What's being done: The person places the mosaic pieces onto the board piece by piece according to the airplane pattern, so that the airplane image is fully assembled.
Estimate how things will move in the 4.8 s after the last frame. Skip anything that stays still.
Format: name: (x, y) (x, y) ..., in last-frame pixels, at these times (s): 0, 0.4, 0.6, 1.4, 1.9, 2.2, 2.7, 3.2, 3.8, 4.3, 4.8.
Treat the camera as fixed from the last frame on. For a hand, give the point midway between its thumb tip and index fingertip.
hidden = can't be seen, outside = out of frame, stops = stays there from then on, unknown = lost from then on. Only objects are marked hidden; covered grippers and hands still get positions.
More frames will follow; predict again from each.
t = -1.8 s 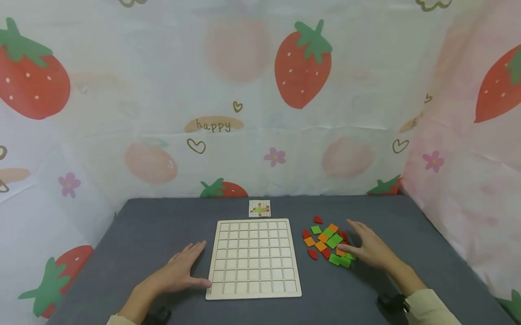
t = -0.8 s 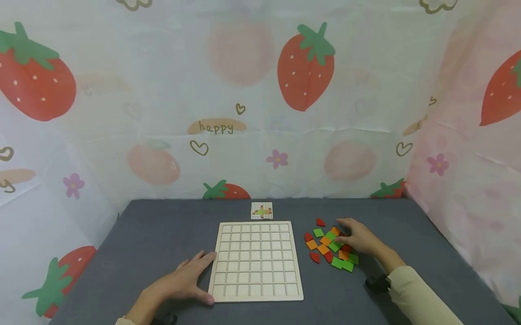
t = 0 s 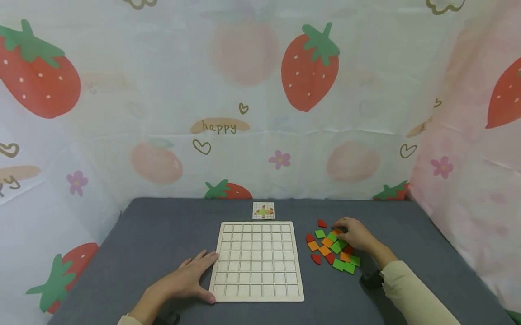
orange square tile: (338, 231) (338, 231) (338, 231) (336, 229) (331, 230) (324, 233) (314, 236) (306, 239) (296, 244) (289, 251) (287, 255)
right hand: (326, 228) (326, 227) (326, 227) (326, 225) (322, 226) (316, 228) (307, 231) (299, 234) (290, 239) (283, 246) (281, 249)

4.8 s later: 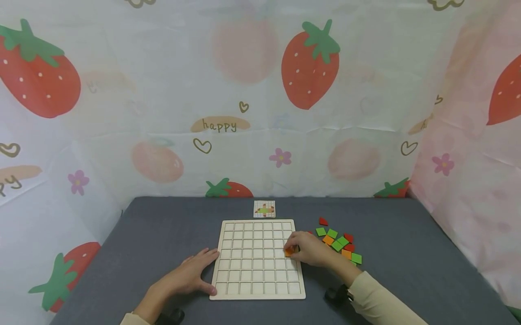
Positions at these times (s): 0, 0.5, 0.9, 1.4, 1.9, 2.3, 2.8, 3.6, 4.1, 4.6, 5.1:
red quarter-circle tile: (323, 221) (323, 221) (323, 221) (323, 221) (323, 221) (323, 221) (322, 220) (322, 219) (320, 218) (312, 220) (304, 225)
right hand: (282, 247) (283, 249) (283, 245) (298, 228) (310, 217) (314, 214) (313, 216) (311, 218) (310, 217) (304, 218) (297, 222)

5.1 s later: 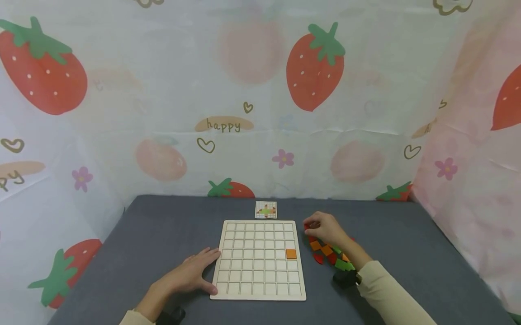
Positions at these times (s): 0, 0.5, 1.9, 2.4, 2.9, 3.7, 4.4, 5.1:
red quarter-circle tile: (306, 227) (298, 231) (288, 241) stops
right hand: (299, 223) (291, 227) (280, 238) (280, 238) (279, 237) (303, 229) (320, 232) (332, 229)

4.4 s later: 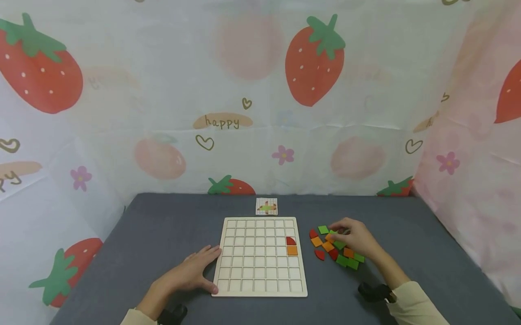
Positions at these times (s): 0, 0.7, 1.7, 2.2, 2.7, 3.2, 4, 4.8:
right hand: (321, 228) (333, 225) (327, 222) (337, 228) (341, 231) (342, 232) (341, 233) (334, 232)

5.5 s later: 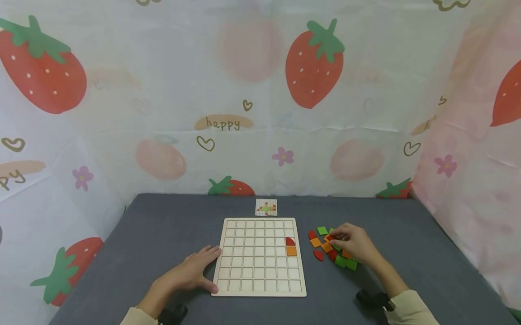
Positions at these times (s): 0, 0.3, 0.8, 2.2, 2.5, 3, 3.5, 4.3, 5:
red quarter-circle tile: (331, 237) (326, 239) (316, 241) (295, 254) (291, 259) stops
right hand: (322, 234) (317, 236) (310, 237) (288, 250) (285, 254) (285, 254) (282, 259) (285, 257) (288, 255)

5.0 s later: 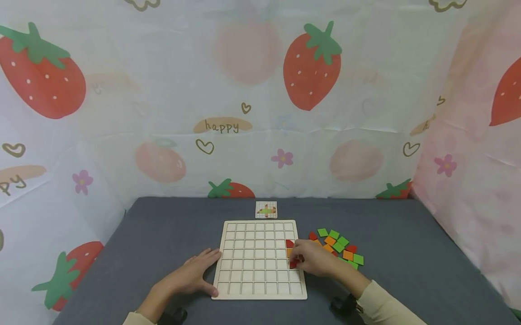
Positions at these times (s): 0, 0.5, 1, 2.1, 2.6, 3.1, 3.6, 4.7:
right hand: (288, 257) (286, 256) (285, 252) (316, 236) (329, 239) (332, 246) (335, 251) (334, 250)

